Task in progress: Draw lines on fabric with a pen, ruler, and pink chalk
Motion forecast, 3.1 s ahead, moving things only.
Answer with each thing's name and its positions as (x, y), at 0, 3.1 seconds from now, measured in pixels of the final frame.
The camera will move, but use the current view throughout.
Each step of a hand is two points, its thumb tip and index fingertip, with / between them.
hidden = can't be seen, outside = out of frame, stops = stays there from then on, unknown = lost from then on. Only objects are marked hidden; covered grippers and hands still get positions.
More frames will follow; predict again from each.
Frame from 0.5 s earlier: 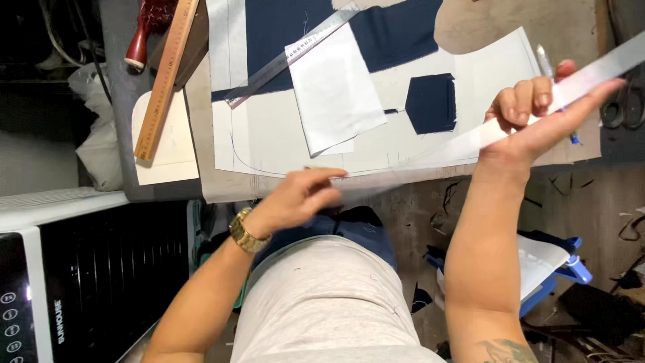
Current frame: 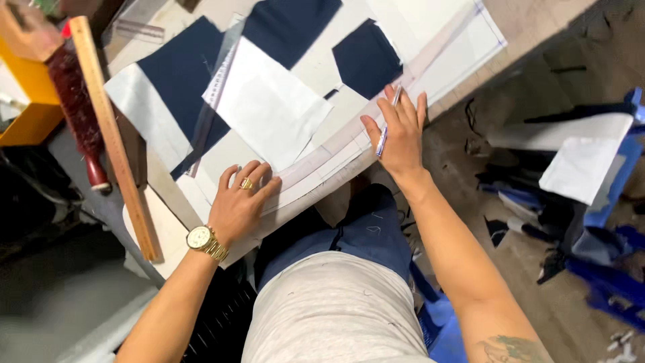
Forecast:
clear curved ruler: (365, 129) (327, 159)
left hand: (267, 192)/(279, 181) (250, 206)/(267, 198)

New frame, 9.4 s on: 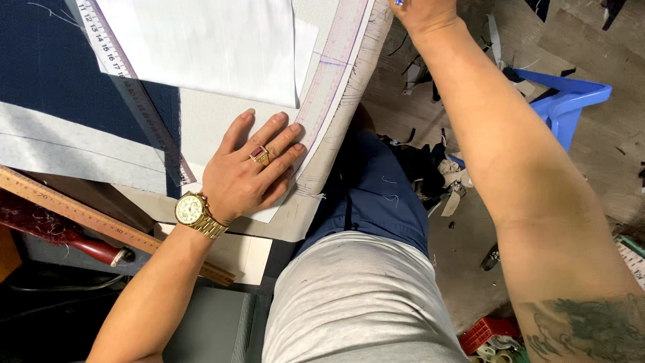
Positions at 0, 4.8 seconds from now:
clear curved ruler: (342, 38) outside
blue ballpoint pen: (399, 2) outside
left hand: (291, 168)/(303, 148) (326, 112)/(352, 53)
right hand: outside/(433, 5) outside

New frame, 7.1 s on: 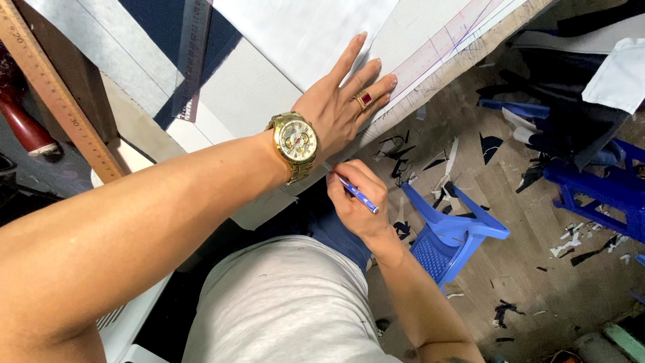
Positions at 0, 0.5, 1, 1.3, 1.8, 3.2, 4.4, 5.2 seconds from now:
blue ballpoint pen: (352, 189) (379, 170) (313, 213) (354, 186) (335, 192) (340, 183) (394, 151) (371, 170)
right hand: (334, 173)/(330, 173) (363, 151)/(365, 146) (301, 192)/(304, 192) (333, 170)/(333, 168) (331, 172)/(332, 173) (332, 165)/(335, 163) (379, 138)/(378, 136) (357, 154)/(357, 153)

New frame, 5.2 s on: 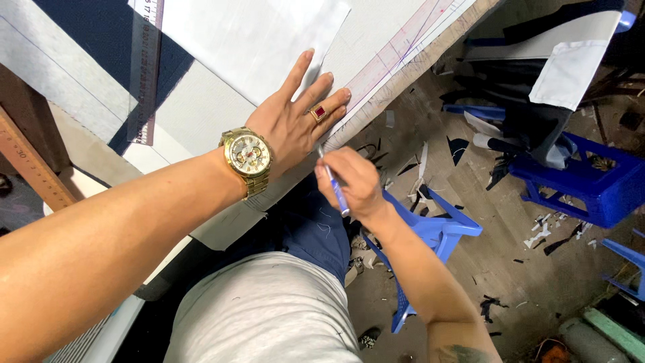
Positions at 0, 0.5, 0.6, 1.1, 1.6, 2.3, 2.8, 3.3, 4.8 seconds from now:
clear curved ruler: (378, 69) (376, 65) (376, 64) (361, 53) (373, 48) (155, 184) (40, 173) hidden hidden
blue ballpoint pen: (334, 183) (321, 187) (362, 147) (302, 239) (392, 185) outside outside outside outside
left hand: (307, 146)/(347, 113) (312, 144)/(348, 110) (305, 143)/(348, 110) (273, 164)/(314, 122) (264, 165)/(259, 157) (208, 246)/(192, 230) (92, 228)/(61, 211) unknown
right hand: (318, 169)/(319, 167) (309, 172)/(308, 171) (346, 135)/(338, 143) (292, 220)/(285, 220) (371, 158)/(366, 146) outside outside outside outside

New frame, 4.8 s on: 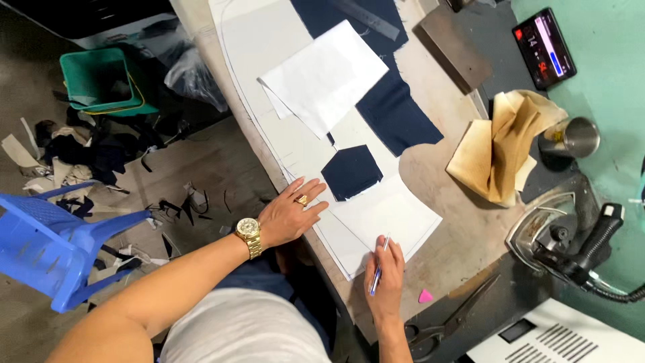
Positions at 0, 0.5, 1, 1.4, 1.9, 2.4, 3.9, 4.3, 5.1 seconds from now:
blue ballpoint pen: (379, 268) (372, 273) (378, 275) (397, 275) (393, 262) (390, 259) (404, 181) stops
pink tailor's chalk: (425, 296) (425, 296) (425, 296) (425, 296) (425, 296) (425, 296) outside outside (262, 64)
left hand: (321, 215)/(327, 202) (312, 261)/(307, 241) (352, 312)/(354, 293) (344, 290)/(346, 281) (281, 319)/(267, 317) (264, 237)/(263, 239) outside outside outside
right hand: (369, 255)/(374, 247) (358, 260)/(365, 250) (366, 254)/(368, 243) (390, 257)/(394, 243) (391, 256)/(400, 245) (399, 263)/(403, 245) outside outside (258, 34)/(262, 32)

